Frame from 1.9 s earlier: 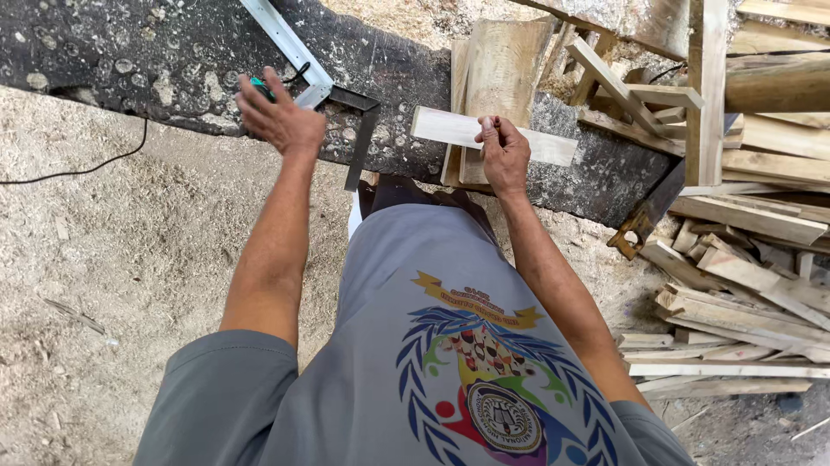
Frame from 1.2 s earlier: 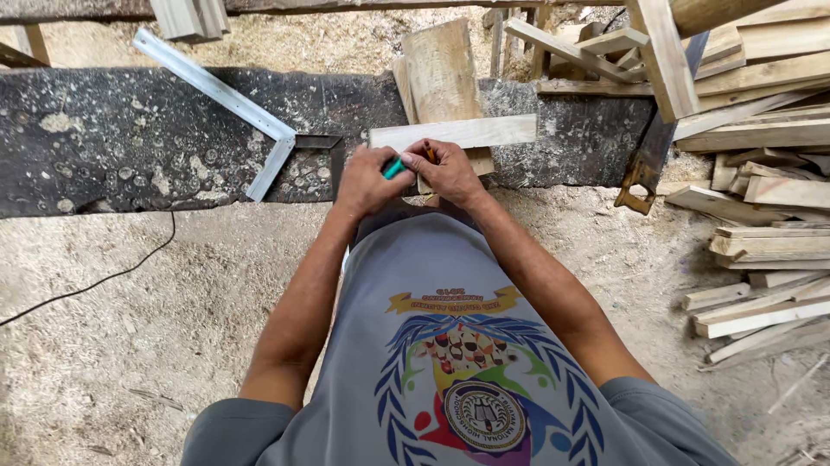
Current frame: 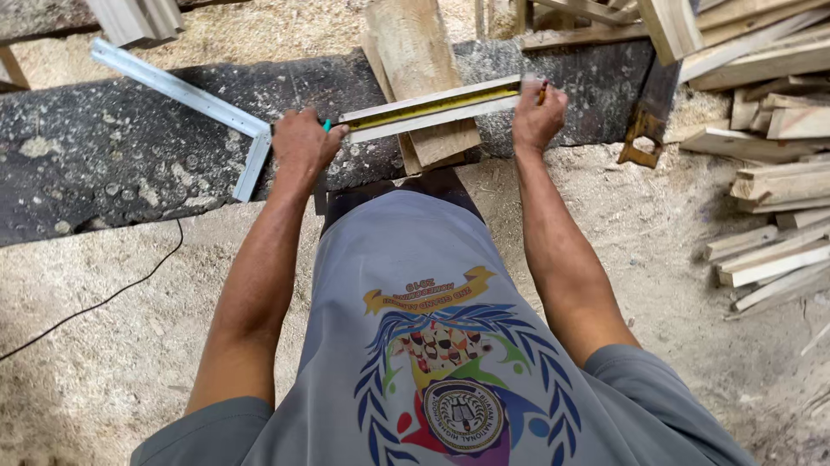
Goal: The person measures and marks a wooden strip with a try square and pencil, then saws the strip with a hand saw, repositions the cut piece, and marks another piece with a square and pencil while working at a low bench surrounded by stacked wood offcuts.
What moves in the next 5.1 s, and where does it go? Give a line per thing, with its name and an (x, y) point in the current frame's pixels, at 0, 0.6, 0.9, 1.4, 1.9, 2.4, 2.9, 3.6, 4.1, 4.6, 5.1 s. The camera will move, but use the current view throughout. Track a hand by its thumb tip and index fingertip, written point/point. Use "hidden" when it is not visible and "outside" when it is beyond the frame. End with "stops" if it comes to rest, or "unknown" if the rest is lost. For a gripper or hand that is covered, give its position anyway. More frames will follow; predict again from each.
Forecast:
teal and black tape measure: (320, 128) (344, 123) (345, 121) (365, 120) stops
yellow pencil: (542, 93) (410, 127) (413, 125) (441, 109) (432, 117) (424, 126) (423, 127) (421, 127) (424, 125) (421, 126) (466, 64)
left hand: (348, 130)/(314, 125) (363, 127)/(345, 119) (363, 127)/(348, 119) (377, 122)/(362, 116) (375, 118)/(360, 113) (382, 125)/(352, 118) stops
right hand: (529, 64)/(527, 79) (392, 126)/(399, 120) (396, 124)/(403, 119) (421, 107)/(430, 104) (413, 116)/(421, 111) (407, 121)/(415, 117) (407, 122)/(413, 117) (406, 122)/(415, 118) (408, 122)/(417, 119) (407, 121)/(416, 119) (440, 56)/(447, 61)

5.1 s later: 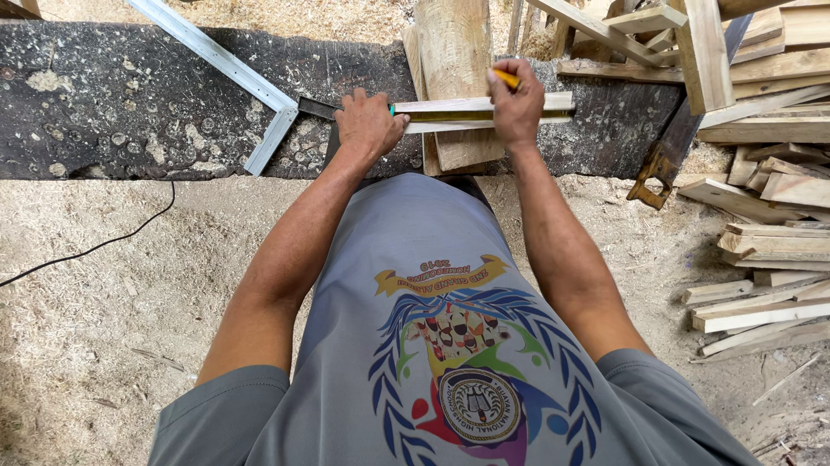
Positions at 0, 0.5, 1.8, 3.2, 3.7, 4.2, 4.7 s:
pale wooden strip: (482, 113) (483, 113) (486, 117) (448, 102) (441, 104) stops
teal and black tape measure: (388, 113) (388, 115) (292, 152) stops
yellow pencil: (506, 78) (487, 62) (452, 106) (504, 124) (514, 132) (520, 132) (514, 125)
small dark steel try square: (333, 128) (333, 128) (325, 171) (479, 105) (491, 102) stops
left hand: (407, 117)/(383, 114) (406, 121)/(384, 112) (336, 103)/(340, 91) (454, 146)/(461, 132) (469, 148)/(491, 84) stops
right hand: (482, 65)/(487, 71) (468, 79)/(475, 83) (451, 127)/(456, 93) (484, 113)/(477, 134) (487, 125)/(482, 126) (528, 116)/(517, 122) (507, 122)/(511, 109)

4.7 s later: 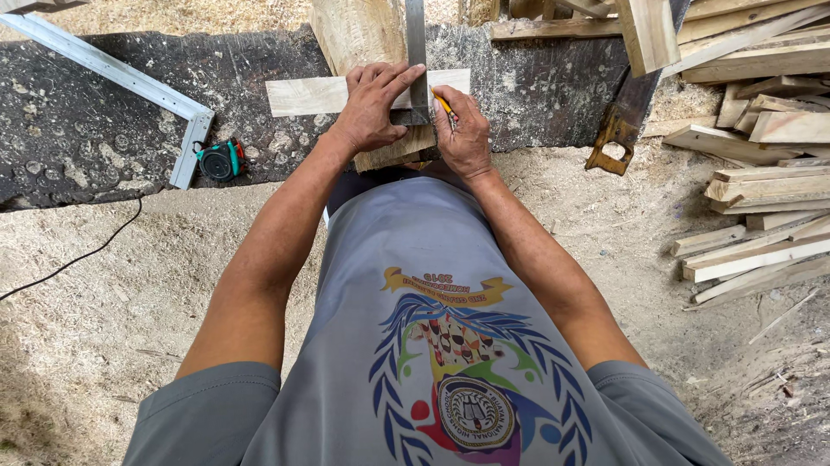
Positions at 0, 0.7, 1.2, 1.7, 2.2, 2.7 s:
left hand: (403, 134)/(421, 67) (402, 135)/(421, 68) (405, 137)/(421, 69) (403, 135)/(422, 69) (401, 133)/(422, 69) (398, 127)/(402, 94)

